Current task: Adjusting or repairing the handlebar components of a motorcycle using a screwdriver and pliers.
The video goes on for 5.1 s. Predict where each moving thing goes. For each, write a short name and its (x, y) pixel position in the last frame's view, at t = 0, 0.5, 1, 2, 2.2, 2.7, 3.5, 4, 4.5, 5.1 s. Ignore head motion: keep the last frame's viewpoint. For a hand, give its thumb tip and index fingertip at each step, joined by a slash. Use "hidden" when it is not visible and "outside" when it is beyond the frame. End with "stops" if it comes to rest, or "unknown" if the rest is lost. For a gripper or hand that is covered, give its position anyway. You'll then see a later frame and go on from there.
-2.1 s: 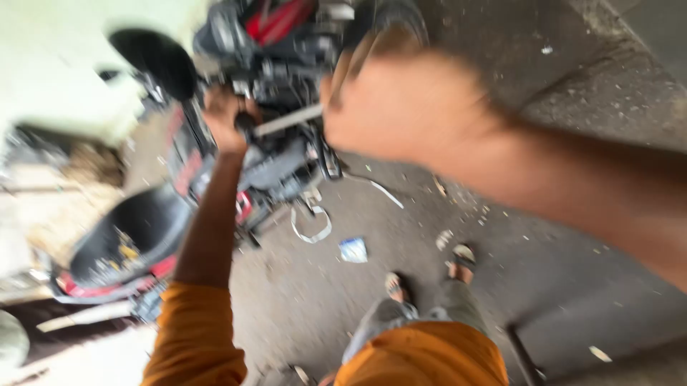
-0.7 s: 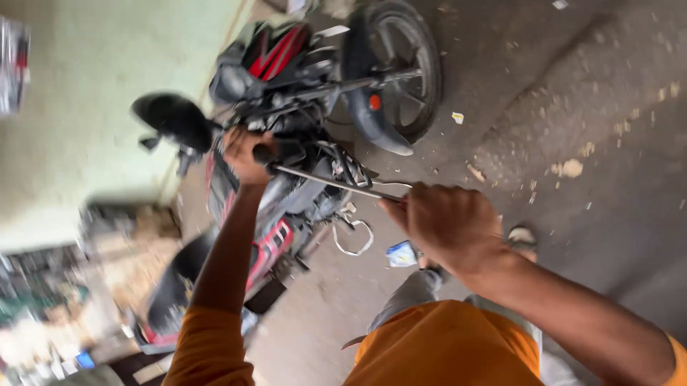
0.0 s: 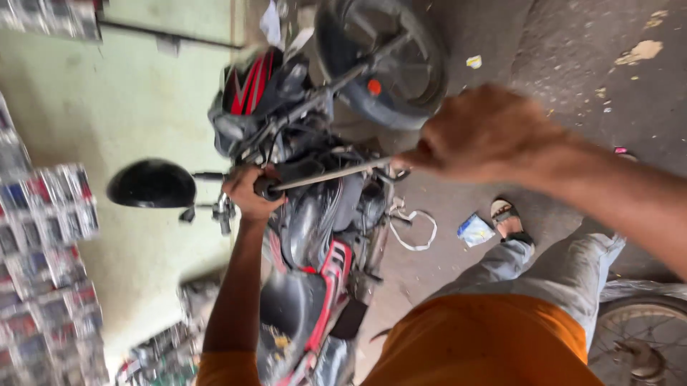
long red-handled screwdriver: (386, 161) (421, 214) (413, 241) (284, 311) (312, 291) (195, 362) (289, 298) outside (251, 335) (204, 329)
black and red motorcycle: (303, 209) (299, 220) (288, 229) (297, 225) (297, 224) (291, 219) (282, 228) (297, 141) (290, 224) (281, 233)
left hand: (272, 170)/(263, 177) (282, 176)/(277, 189) (279, 169)/(276, 184) (277, 170)/(274, 184) (274, 166)/(272, 185) (270, 163)/(270, 183) (267, 164)/(267, 182) (272, 163)/(272, 179) (268, 162)/(268, 180) (267, 165)/(268, 186)
right hand: (410, 163)/(464, 167) (444, 226)/(486, 220) (472, 281)/(467, 255) outside/(400, 330) outside/(443, 322) outside/(292, 374) outside/(441, 363) (351, 364)/(367, 346) (315, 365)/(352, 374) (273, 335)/(273, 321)

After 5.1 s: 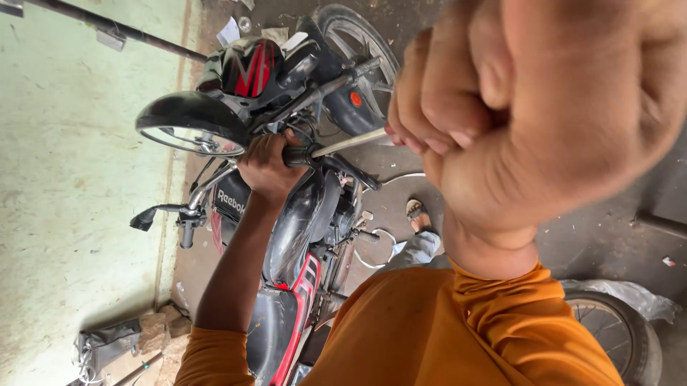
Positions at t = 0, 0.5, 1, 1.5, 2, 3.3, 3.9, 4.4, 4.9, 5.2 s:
long red-handled screwdriver: (381, 133) (365, 103) (354, 109) (473, 88) (442, 124) (290, 168) (209, 190) (429, 95) (454, 79) (397, 73)
black and red motorcycle: (292, 204) (294, 202) (294, 206) (298, 200) (285, 205) (244, 188) (256, 161) (248, 201) (275, 199) (277, 203)
left hand: (285, 130)/(283, 153) (289, 127)/(287, 148) (285, 135)/(284, 153) (306, 131)/(300, 138) (333, 150)/(325, 137) (343, 151)/(317, 138) (341, 147)/(319, 143) (332, 146)/(312, 144) (328, 140)/(311, 139) (326, 138)/(306, 146)
right hand: (559, 23)/(486, 87) outside/(475, 33) outside/(489, 35) (662, 58)/(634, 86) (675, 138)/(621, 135) (501, 87)/(437, 159) outside/(561, 28) outside/(643, 32) outside/(650, 17) outside/(564, 28)

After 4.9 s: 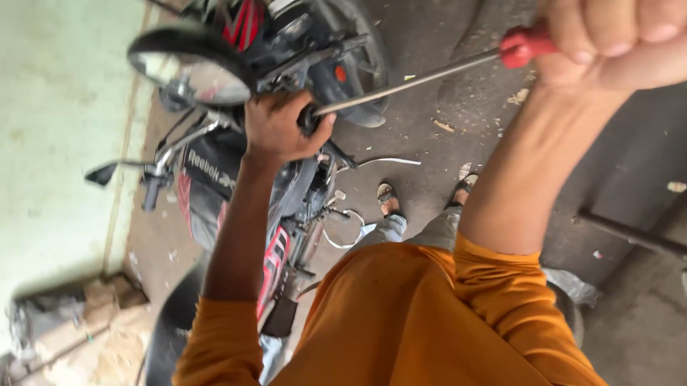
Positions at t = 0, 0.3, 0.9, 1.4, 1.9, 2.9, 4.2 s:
long red-handled screwdriver: (462, 65) (413, 50) (511, 115) (570, 155) (515, 196) (429, 158) (366, 188)
black and red motorcycle: (263, 172) (264, 176) (243, 171) (247, 168) (267, 182) (263, 164) (239, 177)
left hand: (329, 113)/(309, 110) (325, 111)/(302, 118) (328, 118)/(308, 110) (339, 123)/(326, 134) (408, 191)/(382, 210) (319, 129)/(286, 113) (312, 147)/(281, 115)
right hand: outside/(652, 30) outside/(584, 27) unknown

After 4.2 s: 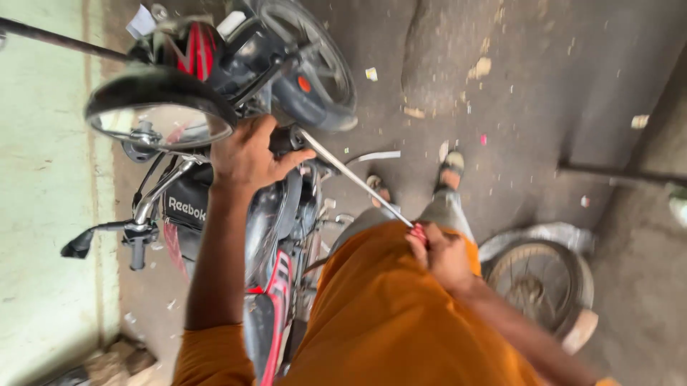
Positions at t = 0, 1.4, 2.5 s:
long red-handled screwdriver: (374, 194) (437, 210) (506, 153)
black and red motorcycle: (249, 204) (222, 179) (277, 197)
left hand: (316, 161)/(280, 135) (323, 162)/(279, 143) (346, 150)/(314, 135)
right hand: (412, 236)/(424, 236) (478, 235)/(499, 208) (514, 188)/(516, 199)

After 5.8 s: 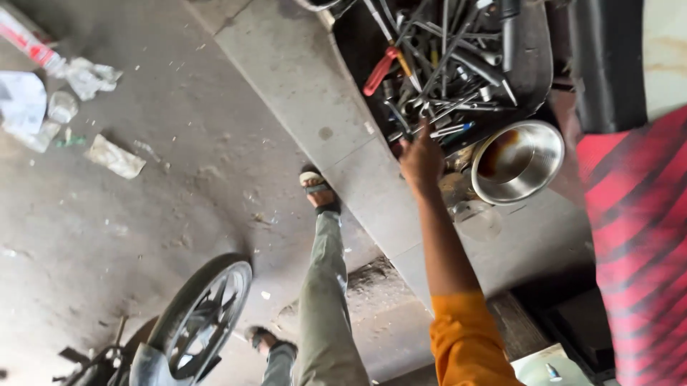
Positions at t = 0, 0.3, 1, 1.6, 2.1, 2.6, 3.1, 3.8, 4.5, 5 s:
short black-handled screwdriver: (399, 120) (438, 205) outside outside outside outside outside outside outside outside
black and red motorcycle: (134, 359) (134, 359) (134, 359) (134, 359) outside outside outside outside outside outside
right hand: (403, 141)/(417, 124) (438, 224)/(424, 210) outside outside outside outside outside outside outside outside

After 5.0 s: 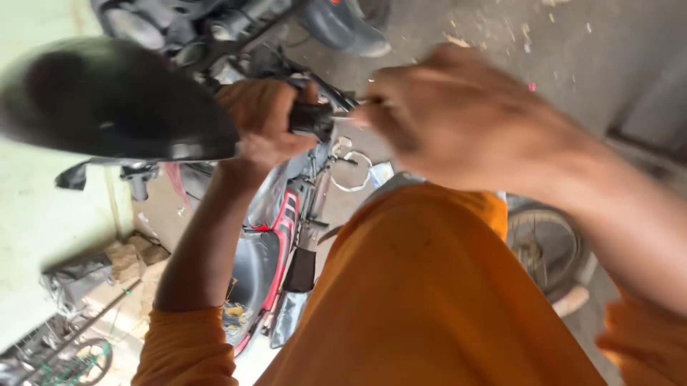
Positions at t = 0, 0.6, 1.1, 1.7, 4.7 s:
short black-handled screwdriver: (363, 118) (329, 106) (321, 104) hidden hidden
black and red motorcycle: (242, 161) (233, 160) (220, 164) (208, 165) (210, 201)
right hand: (365, 122)/(392, 131) (356, 90)/(389, 72) (364, 47)/(386, 64) (345, 66)/(380, 80) unknown

